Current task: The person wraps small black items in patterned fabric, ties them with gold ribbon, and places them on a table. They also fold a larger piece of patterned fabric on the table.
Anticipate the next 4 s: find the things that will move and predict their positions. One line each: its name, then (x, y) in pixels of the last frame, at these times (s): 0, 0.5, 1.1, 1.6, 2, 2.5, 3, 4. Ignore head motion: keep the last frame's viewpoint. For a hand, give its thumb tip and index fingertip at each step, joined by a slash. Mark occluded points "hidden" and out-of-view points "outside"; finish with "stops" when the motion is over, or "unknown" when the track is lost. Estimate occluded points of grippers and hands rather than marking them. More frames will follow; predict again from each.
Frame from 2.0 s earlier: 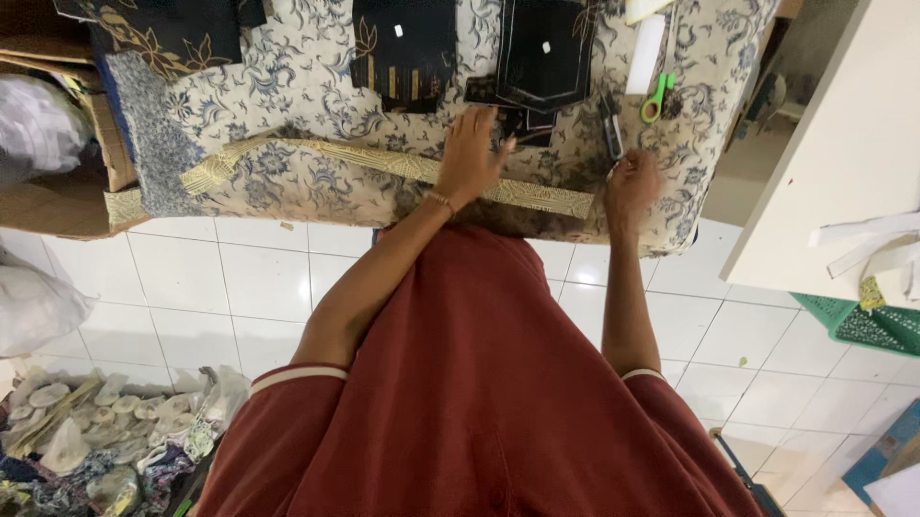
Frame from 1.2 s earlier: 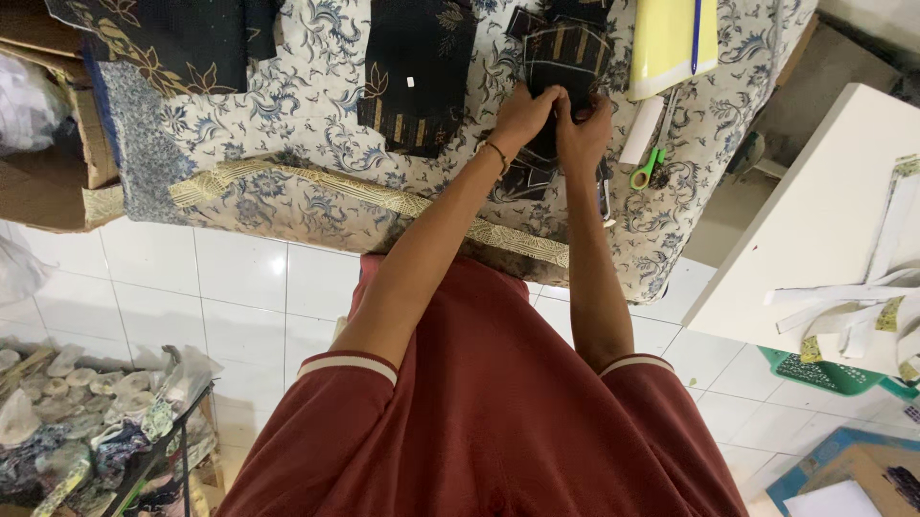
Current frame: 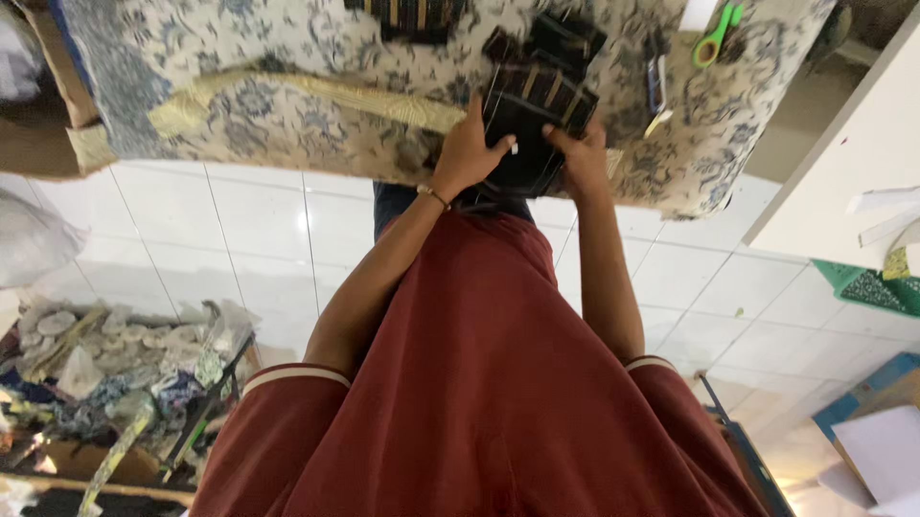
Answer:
black fabric stack with white lines: (529, 122) (503, 117) stops
gold patterned ribbon: (377, 103) (330, 116) (279, 143) (274, 163) (345, 201) (348, 201) (346, 203) (355, 194)
left hand: (508, 142)/(475, 98) (435, 129)/(448, 107) (479, 124)/(441, 130) (472, 129)/(452, 130) (497, 142)/(502, 158) (476, 132)/(478, 151) (482, 138)/(491, 148) (493, 104)/(497, 119)
right hand: (544, 124)/(558, 97) (562, 177)/(561, 164) (583, 181)/(588, 182) (456, 130)/(468, 136) (462, 120)/(470, 118) (475, 122)/(466, 83) (479, 107)/(479, 86) (545, 99)/(549, 81)

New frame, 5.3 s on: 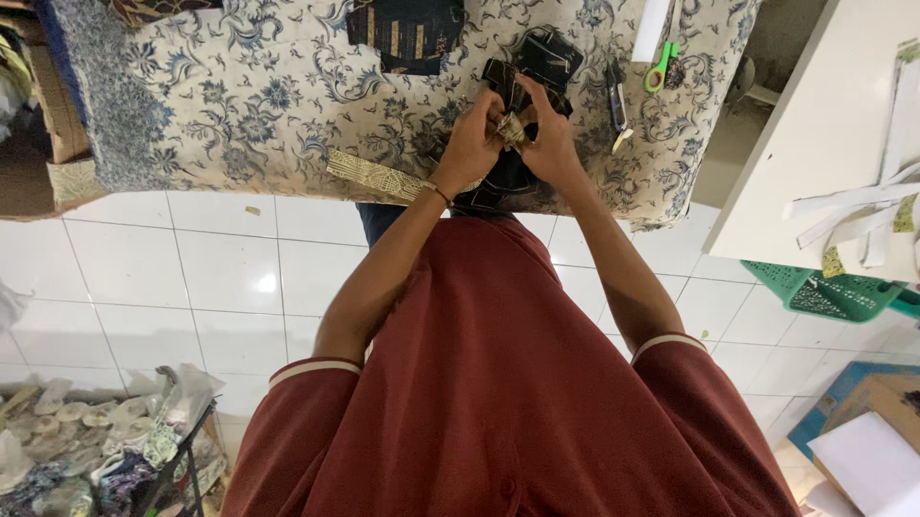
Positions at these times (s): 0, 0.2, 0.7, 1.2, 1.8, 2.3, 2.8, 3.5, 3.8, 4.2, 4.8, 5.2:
black fabric stack with white lines: (517, 122) (520, 121) (523, 121) (539, 118) stops
gold patterned ribbon: (402, 185) (405, 185) (402, 182) (402, 178) (412, 174) (499, 156) (505, 156) (502, 156) (498, 158) stops
black thread snips: (617, 105) (617, 105) (617, 105) (617, 105) (617, 105) (603, 127) (521, 182) (523, 176) stops
left hand: (507, 135)/(501, 112) (498, 147)/(514, 119) (506, 139)/(514, 127) (506, 139)/(507, 134) (513, 151)/(510, 132) (513, 131)/(507, 139) (509, 143)/(508, 151) (506, 154)/(503, 157) (504, 150)/(503, 154) (496, 142)/(496, 148) (506, 148)/(501, 148) (499, 149)/(503, 160)
right hand: (523, 138)/(516, 76) (524, 144)/(514, 92) (524, 137)/(511, 125) (528, 139)/(518, 130) (614, 95)/(643, 64) (604, 130)/(601, 116) (527, 160)/(520, 186) (527, 142)/(518, 167) (526, 138)/(515, 171) (525, 143)/(512, 173) stops

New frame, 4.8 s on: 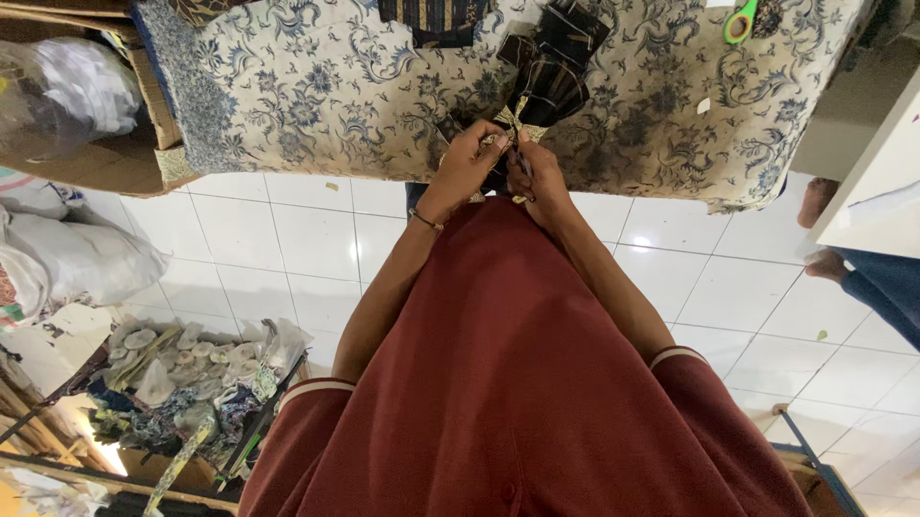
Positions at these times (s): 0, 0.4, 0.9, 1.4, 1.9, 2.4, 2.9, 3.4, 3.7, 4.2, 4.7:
black fabric stack with white lines: (536, 103) (536, 103) (536, 103) (536, 103) (536, 103) (536, 103) (473, 108) outside outside (529, 118) (529, 118)
gold patterned ribbon: (497, 144) (496, 145) (496, 147) (497, 149) (494, 157) (405, 164) (373, 126) (305, 149) (312, 169) (363, 250) (335, 240)
black thread snips: (520, 158) (521, 161) (522, 162) (520, 164) (517, 167) (612, 107) (575, 152) (575, 152) (575, 152) (575, 152) hidden
left hand: (507, 136)/(504, 135) (500, 136)/(507, 147) (498, 134)/(504, 147) (501, 140)/(505, 152) (500, 146)/(500, 151) (376, 108)/(380, 111) (326, 83)/(330, 79) (227, 157)/(235, 147) (243, 198)/(247, 187) (325, 280)/(324, 276) (344, 230)/(345, 231)
right hand: (525, 130)/(517, 163) (527, 134)/(513, 165) (524, 136)/(515, 168) (527, 136)/(514, 167) (523, 135)/(515, 166) (602, 98)/(627, 89) (461, 122)/(533, 53) (532, 8)/outside outside (452, 187)/(445, 162) (240, 230)/(238, 215)

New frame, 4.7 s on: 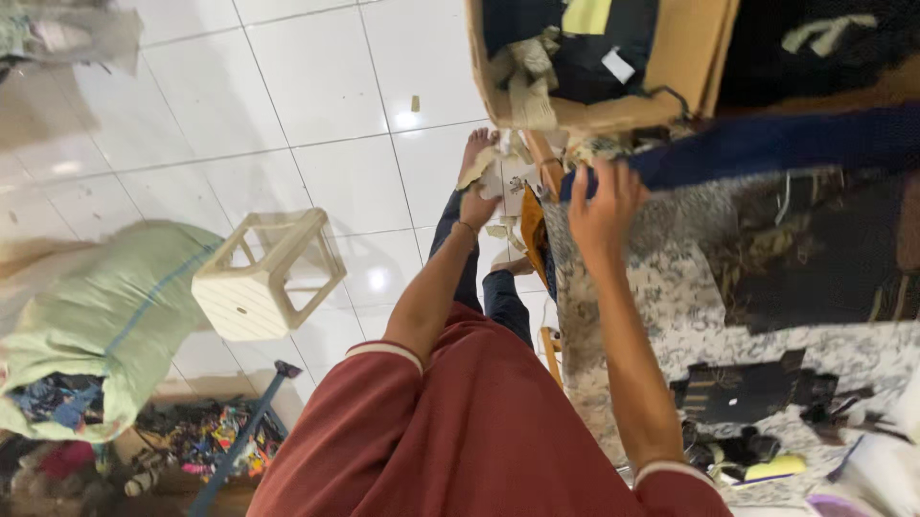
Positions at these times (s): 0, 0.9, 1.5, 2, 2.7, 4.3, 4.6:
gold patterned ribbon: (529, 79) (529, 79) (543, 98) (502, 36) (540, 74) outside outside
left hand: (504, 185)/(490, 172) (458, 218)/(454, 220) (459, 224)/(455, 227) (484, 202)/(484, 205) (572, 94)/(581, 106) unknown
right hand: (582, 172)/(593, 161) (548, 109)/(584, 96) (576, 91)/(580, 93) (560, 50)/(579, 70) (577, 107)/(579, 124) outside outside

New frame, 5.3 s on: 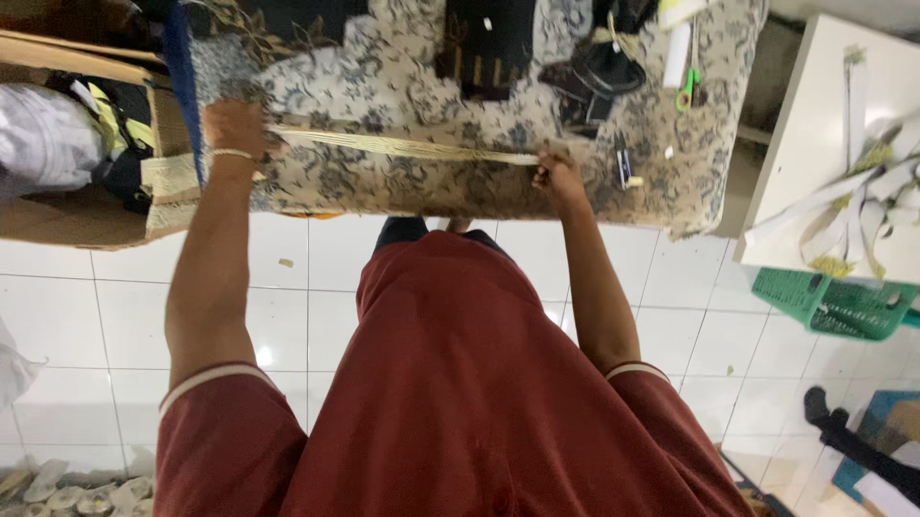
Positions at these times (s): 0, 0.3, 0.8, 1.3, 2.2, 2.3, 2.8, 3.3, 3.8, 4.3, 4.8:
black fabric stack with gold leaf print: (486, 40) (486, 40) (507, 27) (474, 123) (428, 130) stops
gold patterned ribbon: (402, 146) (399, 120) (399, 120) (399, 120) (332, 134) (336, 143) (346, 176) (359, 170) (361, 180) (361, 184) (362, 171)
left hand: (284, 149)/(235, 142) (416, 139)/(396, 84) (514, 27)/(469, 38) (469, 136)/(453, 139) (409, 147)/(404, 151) (409, 146)/(396, 156) (425, 153)/(422, 163) (447, 148)/(449, 146) (427, 148)/(448, 164) (435, 152)/(452, 164) (435, 158)/(435, 159)
right hand: (538, 149)/(538, 152) (549, 103)/(575, 94) (515, 25)/(522, 40) (473, 151)/(477, 146) (515, 185)/(513, 171) (518, 185)/(517, 180) (419, 155)/(429, 155) (428, 133)/(440, 140) (429, 143)/(414, 121) (440, 154)/(411, 136) (458, 126)/(447, 123)

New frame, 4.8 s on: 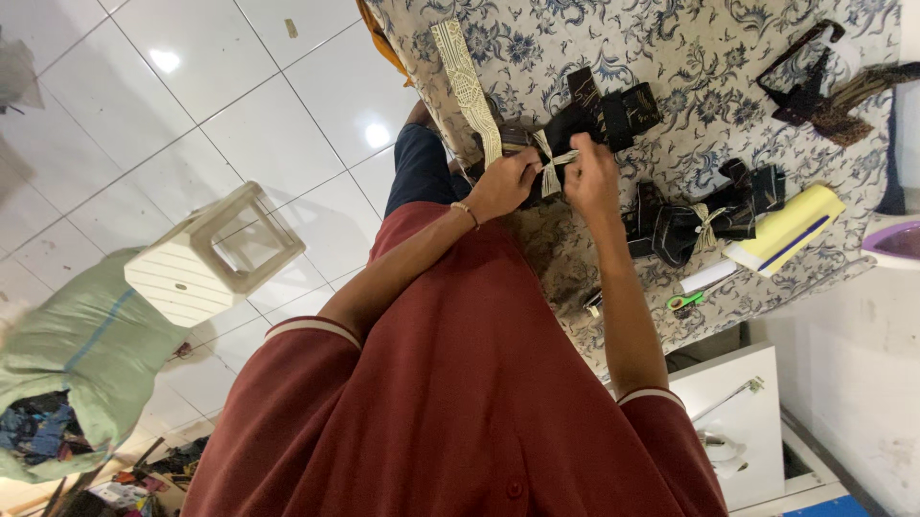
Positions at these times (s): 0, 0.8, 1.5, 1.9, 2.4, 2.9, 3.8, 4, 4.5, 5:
black fabric stack with gold leaf print: (568, 141) (572, 138) (583, 127) (584, 118) (588, 118) (580, 125) stops
gold patterned ribbon: (483, 126) (482, 121) (480, 109) (476, 102) (473, 101) (479, 95) (511, 136) (512, 137) (506, 132) (511, 129)
black thread snips: (592, 299) (592, 299) (592, 299) (592, 299) (592, 299) (592, 299) (592, 299) (638, 272) (635, 222) (531, 194)
left hand: (536, 168)/(535, 167) (568, 183)/(565, 180) (560, 152)/(565, 153) (570, 133)/(572, 119) (539, 138)/(567, 122) (544, 147)/(557, 142) (557, 147)/(537, 142) (564, 138)/(548, 140) (545, 142)/(535, 150) (539, 142)/(529, 145)
right hand: (578, 162)/(574, 152) (562, 156)/(588, 131) (582, 135)/(587, 125) (572, 152)/(601, 98) (562, 150)/(579, 111) (576, 150)/(570, 133) (623, 270)/(638, 269) (630, 263)/(656, 263) (627, 222)/(627, 221) (553, 185)/(525, 206)

